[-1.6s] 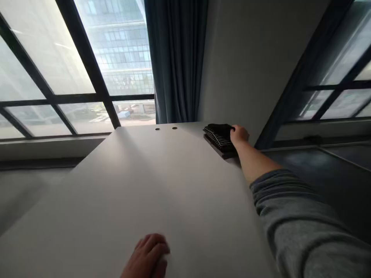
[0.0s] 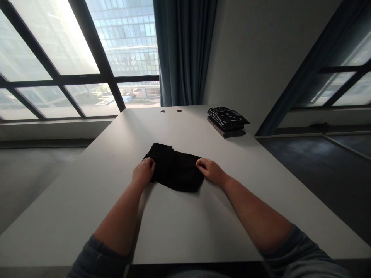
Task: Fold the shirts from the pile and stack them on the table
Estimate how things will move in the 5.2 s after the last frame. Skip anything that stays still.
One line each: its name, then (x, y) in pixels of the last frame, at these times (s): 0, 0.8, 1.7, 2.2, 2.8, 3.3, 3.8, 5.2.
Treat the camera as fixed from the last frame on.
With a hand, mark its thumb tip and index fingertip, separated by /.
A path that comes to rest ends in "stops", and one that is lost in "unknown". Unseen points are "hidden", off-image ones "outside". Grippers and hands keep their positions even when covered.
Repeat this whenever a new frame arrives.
plain black garment: (174, 168) (175, 175) (206, 176) (207, 176) (207, 176) (201, 175) (183, 177) (177, 177)
left hand: (156, 164)/(156, 163) (147, 160)/(144, 155) (178, 175)/(178, 168) (178, 174)/(179, 171) (178, 179)/(178, 175) (160, 169)/(159, 165) (138, 161)/(136, 158) (138, 164)/(138, 161)
right hand: (198, 167)/(196, 167) (192, 183)/(186, 177) (181, 175)/(177, 173) (182, 174)/(179, 174) (182, 178)/(178, 175) (186, 180)/(182, 171) (209, 178)/(205, 165) (206, 175)/(205, 167)

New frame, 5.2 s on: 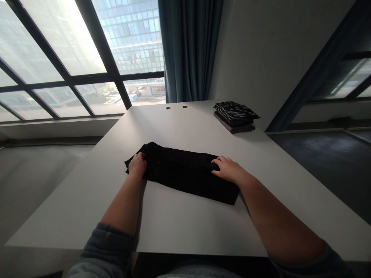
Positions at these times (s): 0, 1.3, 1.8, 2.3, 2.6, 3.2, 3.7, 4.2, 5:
plain black garment: (183, 172) (206, 171) (205, 172) (206, 177) stops
left hand: (145, 159)/(145, 156) (182, 169)/(183, 168) (183, 170)/(183, 170) (182, 169)/(184, 170) (182, 169)/(183, 172) (183, 171)/(180, 169) (182, 171)/(183, 171) (181, 171)/(181, 172) (181, 174)/(179, 174)
right hand: (212, 171)/(211, 163) (185, 171)/(184, 167) (187, 174)/(182, 172) (185, 172)/(184, 172) (184, 174)/(184, 173) (188, 175)/(185, 172) (190, 173)/(186, 171) (189, 173)/(188, 171) (189, 176)/(185, 173)

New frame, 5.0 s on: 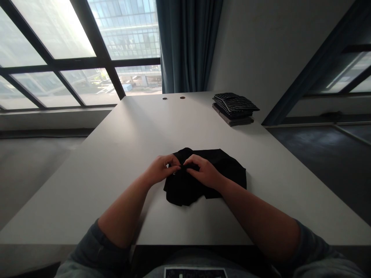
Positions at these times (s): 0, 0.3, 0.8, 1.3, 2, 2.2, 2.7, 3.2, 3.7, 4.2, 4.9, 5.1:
left hand: (179, 167)/(177, 167) (180, 164)/(179, 162) (181, 168)/(182, 167) (178, 168)/(181, 164) (184, 165)/(179, 164) (184, 167)/(180, 167) (187, 169)/(184, 171) (182, 166)/(182, 160) (181, 167)/(183, 163) (173, 164)/(176, 160) (183, 164)/(181, 166) (183, 163)/(181, 166)
right hand: (188, 169)/(184, 167) (186, 169)/(185, 166) (187, 167)/(184, 168) (190, 160)/(191, 159) (187, 164)/(188, 158) (188, 164)/(188, 158) (190, 166)/(192, 159) (189, 166)/(192, 159) (188, 168)/(186, 164) (191, 158)/(194, 158) (185, 168)/(185, 163) (187, 165)/(186, 164)

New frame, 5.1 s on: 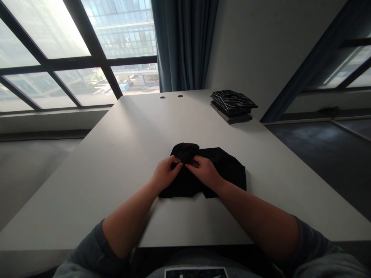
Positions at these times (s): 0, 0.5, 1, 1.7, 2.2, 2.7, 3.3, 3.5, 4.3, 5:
plain black garment: (202, 171) (204, 172) (203, 173) (200, 170) (180, 167) (130, 137) (118, 135) (112, 136) (110, 139) (110, 139)
black shirt with white stripes: (234, 100) (234, 100) (234, 100) (234, 100) (234, 100) (234, 100) (227, 96) (226, 88) (187, 178) (187, 181)
left hand: (181, 163)/(179, 166) (185, 168)/(181, 171) (180, 165)/(177, 168) (170, 160)/(170, 162) (187, 181)/(182, 162) (130, 146)/(130, 142) (112, 146)/(108, 143) (124, 148)/(121, 147) (162, 158)/(161, 161) (164, 167)/(164, 171)
right hand: (186, 165)/(185, 164) (194, 162)/(196, 166) (189, 167)/(188, 166) (196, 154)/(198, 156) (207, 167)/(206, 162) (218, 124)/(218, 122) (240, 101)/(239, 98) (245, 73)/(242, 74) (211, 132)/(211, 131) (199, 140)/(196, 143)

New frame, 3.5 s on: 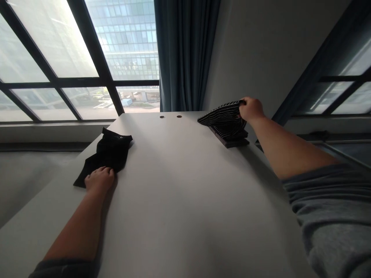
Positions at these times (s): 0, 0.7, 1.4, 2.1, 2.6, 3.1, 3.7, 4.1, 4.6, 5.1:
black shirt with white stripes: (223, 117) (183, 219) (183, 224) (184, 234) (183, 241) (184, 243) (184, 242) (183, 243) (183, 244) (184, 247)
left hand: (117, 170)/(114, 169) (157, 186)/(156, 189) (158, 197)/(158, 201) (177, 180)/(179, 172) (176, 183)/(178, 178) (175, 181)/(179, 178) (176, 187)/(179, 184) (175, 189)/(176, 188) (180, 192)/(177, 192) (179, 194)/(177, 194)
right hand: (240, 105)/(237, 105) (209, 158)/(209, 157) (197, 166)/(194, 169) (186, 181)/(181, 176) (189, 178)/(188, 181) (184, 183)/(181, 181) (184, 184)/(182, 182) (187, 186)/(183, 186) (186, 188)/(180, 187) (185, 189)/(180, 189)

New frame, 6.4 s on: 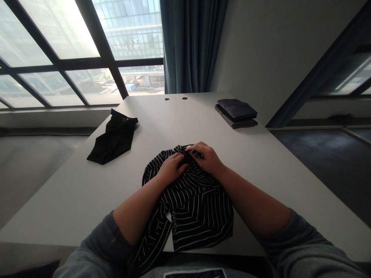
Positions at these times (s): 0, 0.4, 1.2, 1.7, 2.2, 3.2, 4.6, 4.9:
right hand: (190, 153)/(185, 152) (191, 150)/(187, 148) (189, 161)/(187, 160) (189, 164)/(186, 160) (186, 163)/(187, 162) (187, 161)/(186, 160) (196, 170)/(197, 171) (204, 165)/(198, 168)

